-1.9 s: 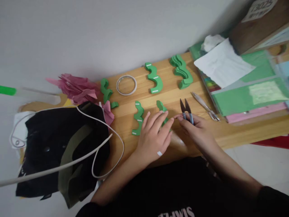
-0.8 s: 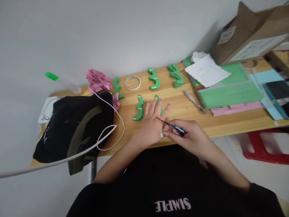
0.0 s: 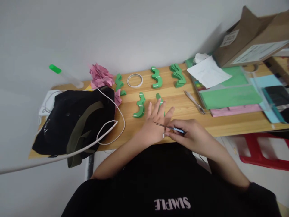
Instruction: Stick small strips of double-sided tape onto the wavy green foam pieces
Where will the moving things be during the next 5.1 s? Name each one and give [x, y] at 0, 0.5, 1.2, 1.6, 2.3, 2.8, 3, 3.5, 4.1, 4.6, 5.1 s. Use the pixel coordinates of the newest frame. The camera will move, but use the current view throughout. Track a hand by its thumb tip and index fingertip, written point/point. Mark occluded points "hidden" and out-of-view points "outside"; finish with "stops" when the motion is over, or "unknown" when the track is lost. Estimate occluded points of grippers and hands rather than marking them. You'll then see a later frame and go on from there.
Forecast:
blue-handled thread snips: [171, 128] [189, 114] [179, 108] [178, 108] [175, 110] [180, 104] [179, 96] [171, 103] [172, 102] [182, 93] [170, 96]
small white tape strip: [163, 136] [174, 121] [168, 111] [167, 112] [163, 114] [167, 110] [165, 108] [169, 120] [170, 119] [164, 94] [160, 81]
left hand: [168, 128]/[174, 109] [163, 134]/[167, 127] [165, 142]/[165, 127] [166, 139]/[164, 127] [164, 138]/[164, 126] [162, 126]/[166, 125] [158, 105]/[161, 106] [167, 118]/[166, 121] [169, 120]/[168, 122] [164, 94]/[161, 98] [159, 82]/[159, 86]
right hand: [166, 132]/[168, 136] [178, 119]/[180, 124] [170, 109]/[175, 117] [168, 108]/[174, 117] [165, 112]/[172, 119] [169, 107]/[175, 116] [167, 103]/[170, 109] [171, 117]/[178, 120] [170, 117]/[178, 117] [190, 82]/[171, 100] [174, 92]/[163, 107]

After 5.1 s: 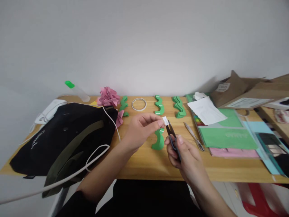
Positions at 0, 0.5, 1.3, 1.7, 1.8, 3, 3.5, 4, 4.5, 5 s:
blue-handled thread snips: [172, 136] [171, 133] [171, 132] [171, 132] [171, 132] [169, 134] [179, 140] [176, 144] [174, 146] [178, 135]
small white tape strip: [165, 121] [165, 123] [166, 123] [166, 123] [166, 123] [166, 126] [171, 130] [166, 135] [166, 135] [164, 137]
small white tape strip: hidden hidden hidden hidden hidden hidden [161, 113] [165, 117] [164, 121] [159, 125]
left hand: [164, 122]/[163, 125] [165, 123]/[164, 125] [165, 124]/[164, 126] [165, 125]/[164, 125] [165, 125]/[164, 126] [168, 126]/[163, 127] [157, 115]/[159, 115] [166, 134]/[166, 119] [164, 135]/[164, 122] [160, 134]/[159, 127]
right hand: [177, 135]/[165, 144] [175, 132]/[167, 144] [176, 133]/[166, 144] [176, 132]/[166, 143] [176, 132]/[166, 144] [173, 141]/[167, 147] [181, 145]/[178, 141] [176, 146]/[178, 143] [171, 148]/[175, 147] [166, 138]/[166, 140]

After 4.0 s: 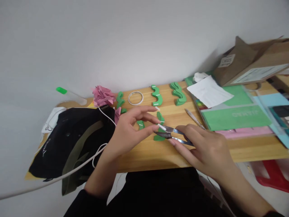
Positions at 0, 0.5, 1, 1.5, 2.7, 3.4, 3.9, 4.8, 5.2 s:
blue-handled thread snips: [174, 135] [174, 136] [177, 124] [184, 133] [173, 130] [173, 130] [173, 132] [172, 133] [175, 133]
small white tape strip: [162, 127] [161, 127] [162, 128] [172, 138] [163, 133] stops
small white tape strip: [158, 108] [158, 113] [155, 117] [163, 154] [167, 154] [169, 153] [169, 153] [169, 148] [169, 146]
left hand: [160, 127]/[159, 110] [160, 127]/[158, 113] [157, 127]/[155, 119] [157, 160]/[162, 155] [167, 172]/[165, 153] [167, 172]/[167, 151] [169, 172]/[168, 151] [178, 171]/[167, 148] [178, 169]/[168, 147]
right hand: [172, 138]/[176, 133] [170, 139]/[175, 137] [164, 129]/[164, 131] [173, 136]/[177, 142] [166, 134]/[166, 136] [167, 134]/[166, 136] [167, 136]/[165, 137] [167, 137]/[165, 137] [171, 137]/[167, 135]

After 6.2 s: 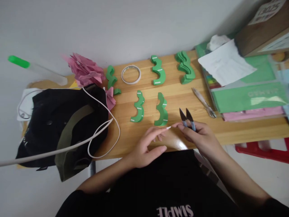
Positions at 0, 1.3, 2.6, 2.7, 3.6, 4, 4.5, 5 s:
blue-handled thread snips: [188, 120] [189, 99] [172, 90] [172, 90] [171, 90] [180, 95] stops
small white tape strip: [168, 128] [174, 102] [160, 95] stops
left hand: [165, 149]/[170, 130] [169, 136]/[163, 114] [161, 118]/[162, 116] [161, 116]/[162, 117] [165, 117]/[164, 109] [166, 116]/[162, 97] [169, 109]/[164, 100] [138, 79]/[137, 81]
right hand: [177, 125]/[173, 128] [178, 103]/[177, 104] [163, 96]/[162, 96] [163, 97]/[162, 96] [165, 97]/[164, 96] [172, 101]/[170, 100] stops

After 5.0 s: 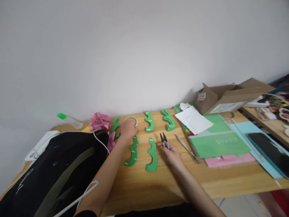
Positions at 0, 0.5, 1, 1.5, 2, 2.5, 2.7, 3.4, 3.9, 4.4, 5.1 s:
blue-handled thread snips: [165, 142] [170, 126] [172, 129] [177, 139] [168, 143] [167, 142] [167, 142] [167, 139] [167, 143] [164, 149] [169, 137]
roll of white double-sided tape: [131, 121] [147, 134] [150, 153] [145, 172] [148, 171] [146, 169] [144, 169] [126, 122] [126, 125] stops
left hand: [135, 126]/[135, 127] [145, 147]/[144, 148] [153, 169]/[150, 141] [152, 176]/[153, 149] [155, 175]/[156, 149] [151, 174]/[156, 149] [151, 174]/[155, 148] [130, 126]/[135, 117] [148, 134]/[149, 140] [152, 140]/[151, 142] [154, 142]/[154, 140]
right hand: [158, 145]/[158, 146] [162, 128]/[156, 123] [156, 134]/[159, 136] [177, 131]/[167, 140] [167, 141]/[170, 154] [165, 140]/[173, 154] [165, 139]/[173, 153] [167, 137]/[169, 146] [165, 141]/[166, 142] [161, 150]/[163, 148] [157, 141]/[157, 145]

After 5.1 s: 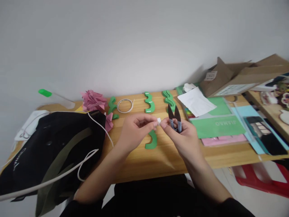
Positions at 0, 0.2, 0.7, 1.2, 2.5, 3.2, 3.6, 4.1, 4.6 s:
blue-handled thread snips: [175, 119] [174, 118] [175, 118] [176, 119] [160, 128] stops
small white tape strip: [159, 121] [159, 121] [160, 121] [159, 120] [153, 118] [154, 119] [154, 120] [154, 121] [153, 122]
left hand: [158, 124]/[158, 122] [157, 122]/[160, 122] [157, 124]/[158, 126] [157, 124]/[158, 125] [155, 120]/[153, 122] [155, 122]/[153, 124] [156, 122]/[154, 124] [155, 123]/[153, 125] [155, 124]/[152, 127]
right hand: [161, 123]/[160, 126] [161, 122]/[160, 128] [161, 122]/[161, 126] [164, 121]/[160, 122] [163, 126]/[157, 137] [163, 128]/[157, 138] [164, 128]/[158, 139] [163, 129]/[159, 141] [163, 129]/[160, 142]

